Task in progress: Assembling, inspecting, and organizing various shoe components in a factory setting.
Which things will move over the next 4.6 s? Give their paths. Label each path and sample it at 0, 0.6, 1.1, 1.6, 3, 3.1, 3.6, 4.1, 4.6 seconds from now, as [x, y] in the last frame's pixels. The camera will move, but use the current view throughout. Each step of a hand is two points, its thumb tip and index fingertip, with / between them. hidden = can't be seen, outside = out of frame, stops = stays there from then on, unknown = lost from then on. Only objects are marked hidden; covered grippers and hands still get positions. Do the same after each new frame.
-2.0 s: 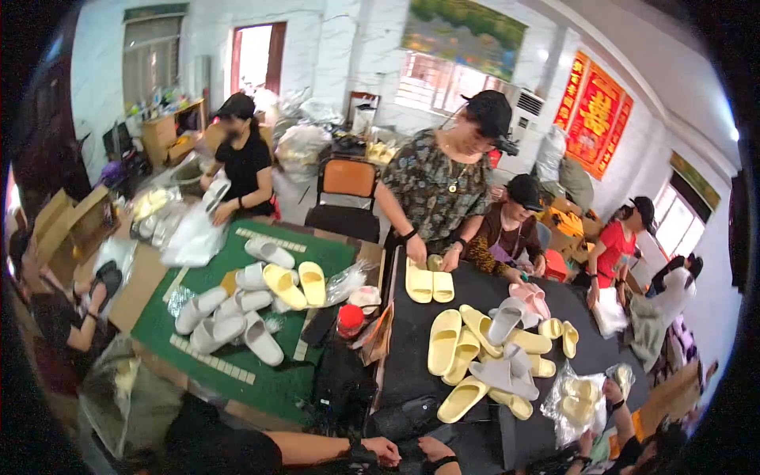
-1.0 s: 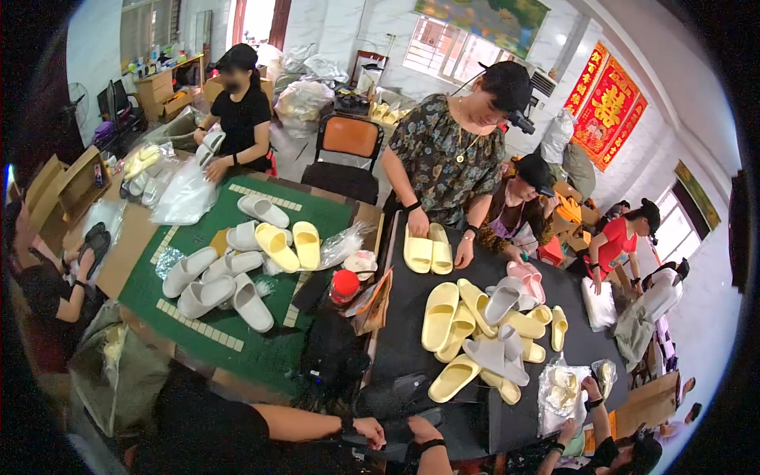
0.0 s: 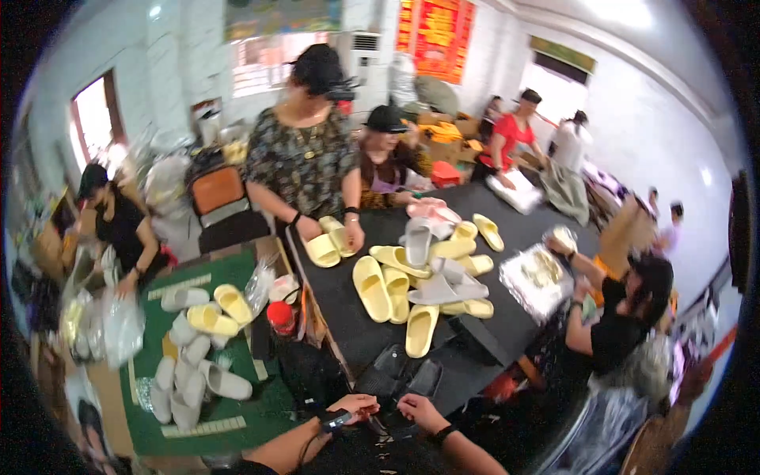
right hand: [400, 405]/[400, 408] [386, 406]/[387, 406] [384, 405]/[387, 405] [389, 402]/[392, 405] [387, 406]/[390, 406] [388, 407]/[390, 408] [391, 406]/[395, 408] [389, 406]/[395, 407] [383, 408]/[388, 409]

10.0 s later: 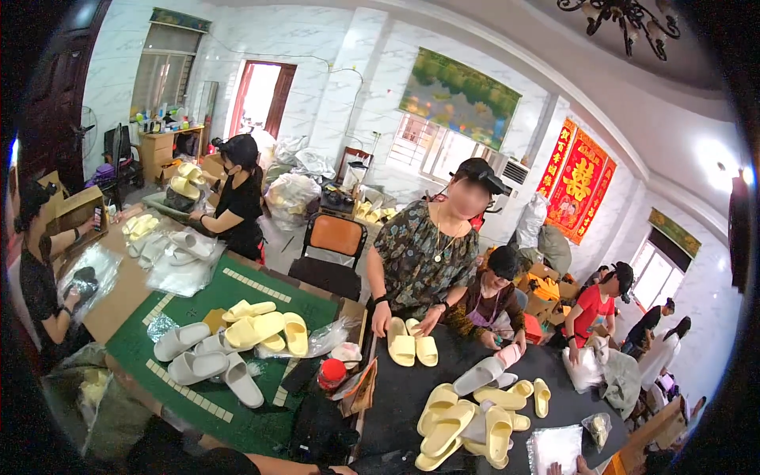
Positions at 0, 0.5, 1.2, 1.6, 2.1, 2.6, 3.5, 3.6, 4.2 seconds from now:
black slide slipper: [380, 465] [385, 466] [385, 468] [376, 471] [381, 467] [381, 469] [397, 464] [396, 463] [380, 470]

